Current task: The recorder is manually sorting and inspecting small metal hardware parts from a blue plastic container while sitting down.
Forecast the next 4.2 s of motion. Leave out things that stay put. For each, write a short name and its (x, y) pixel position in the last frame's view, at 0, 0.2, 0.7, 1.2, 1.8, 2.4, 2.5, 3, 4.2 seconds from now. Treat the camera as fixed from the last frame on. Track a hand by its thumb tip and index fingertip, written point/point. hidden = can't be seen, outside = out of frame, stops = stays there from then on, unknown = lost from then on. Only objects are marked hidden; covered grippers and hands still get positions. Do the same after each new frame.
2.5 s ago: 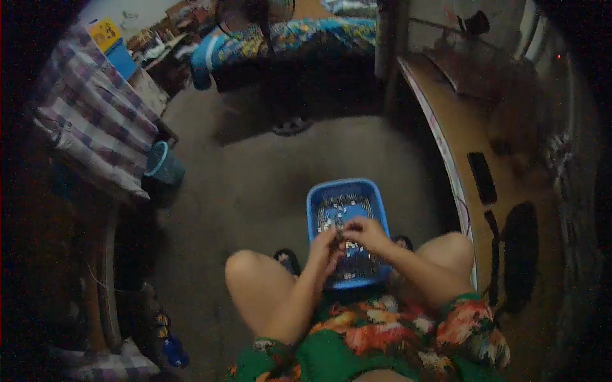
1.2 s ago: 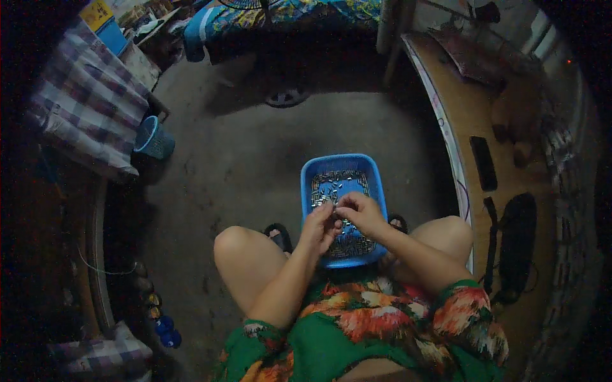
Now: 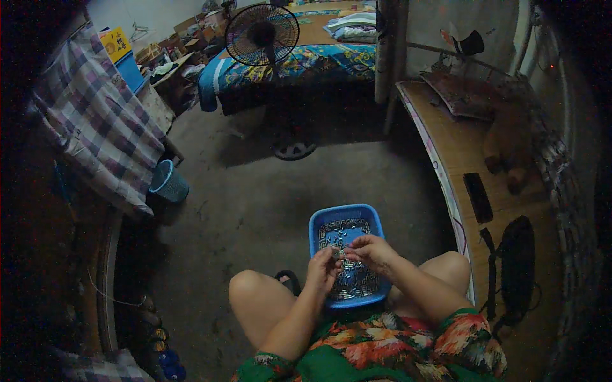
right hand: (354, 247)/(352, 244) (356, 244)/(353, 242) (351, 249)/(350, 249) (349, 252)/(348, 251) (347, 252)/(346, 250) (344, 253)/(344, 252) (344, 254)/(343, 252) (343, 255)/(343, 253) (349, 254)/(348, 249)

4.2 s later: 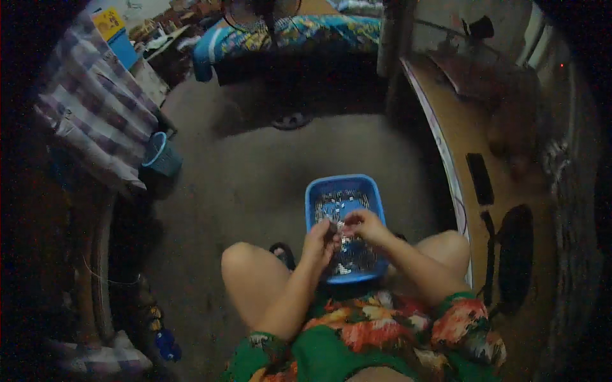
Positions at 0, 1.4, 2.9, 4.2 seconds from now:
right hand: (347, 227)/(346, 221) (348, 221)/(346, 221) (344, 228)/(342, 223) (348, 241)/(343, 236)

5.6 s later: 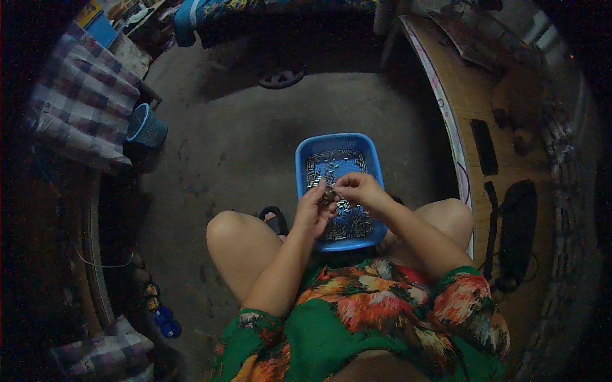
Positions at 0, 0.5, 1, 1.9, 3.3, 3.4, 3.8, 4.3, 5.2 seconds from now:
right hand: (339, 190)/(338, 189) (336, 193)/(335, 190) (337, 191)/(338, 186) (339, 189)/(340, 186) (335, 190)/(338, 186) (334, 189)/(337, 187) (338, 195)/(339, 192) (344, 182)/(344, 176) (335, 199)/(333, 194)

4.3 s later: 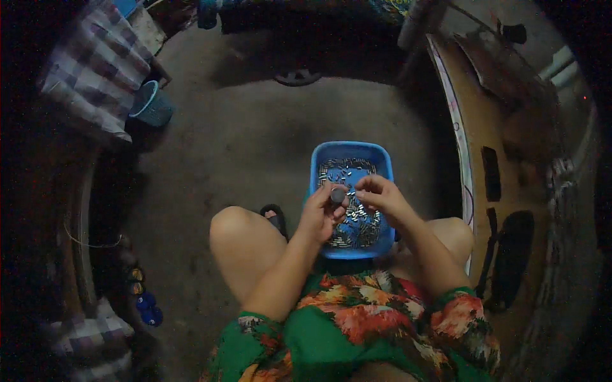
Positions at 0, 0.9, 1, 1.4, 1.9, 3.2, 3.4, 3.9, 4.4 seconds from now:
small round dark metal disc: (338, 196) (342, 209) (341, 210) (341, 208) (343, 207) (345, 205) (345, 200) (340, 212) (343, 211)
left hand: (326, 182)/(342, 189) (338, 189)/(346, 208) (339, 192)/(346, 209) (339, 190)/(346, 204) (338, 189)/(348, 205) (333, 192)/(348, 197) (334, 190)/(346, 194) (339, 198)/(347, 204) (339, 203)/(347, 203)
right hand: (360, 194)/(359, 187) (348, 210)/(346, 204) (347, 210)/(346, 205) (348, 207)/(345, 203) (351, 209)/(349, 202) (350, 206)/(350, 195) (349, 203)/(348, 192) (346, 208)/(350, 203) (344, 208)/(350, 207)

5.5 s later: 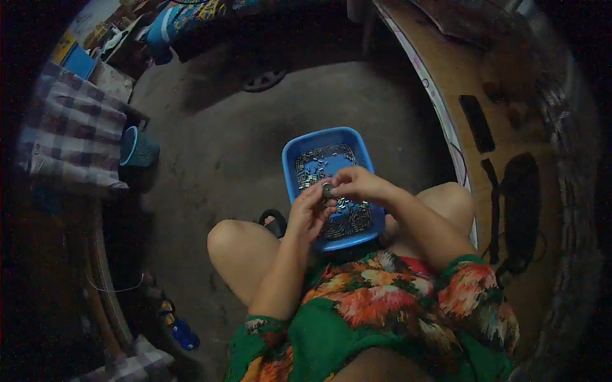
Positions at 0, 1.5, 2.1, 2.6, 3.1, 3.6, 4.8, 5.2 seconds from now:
small round dark metal disc: (328, 190) (316, 187) (320, 186) stops
right hand: (333, 192)/(334, 189) (327, 184)/(326, 182) (335, 179)/(333, 182) (333, 179)/(331, 181) (333, 181)/(330, 182) (330, 185)/(328, 184) (341, 173)/(337, 169) (335, 179)/(332, 182)

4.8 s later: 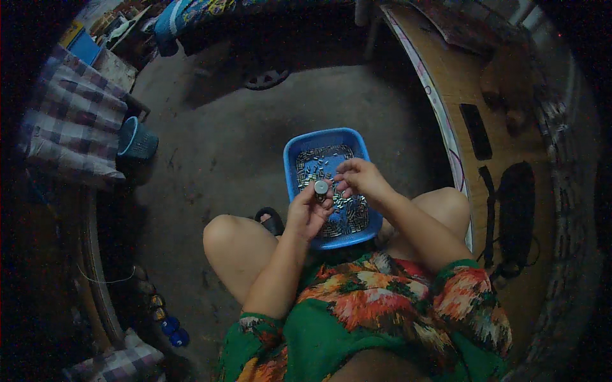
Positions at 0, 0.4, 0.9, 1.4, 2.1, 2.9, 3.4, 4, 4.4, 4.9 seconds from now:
right hand: (343, 172)/(338, 169) (337, 178)/(334, 181) (335, 181)/(335, 181) (333, 186)/(331, 184) (330, 189)/(329, 183) (335, 178)/(334, 183) (335, 179)/(334, 179) (334, 181)/(328, 179) (332, 184)/(330, 183) (328, 186)/(328, 183)

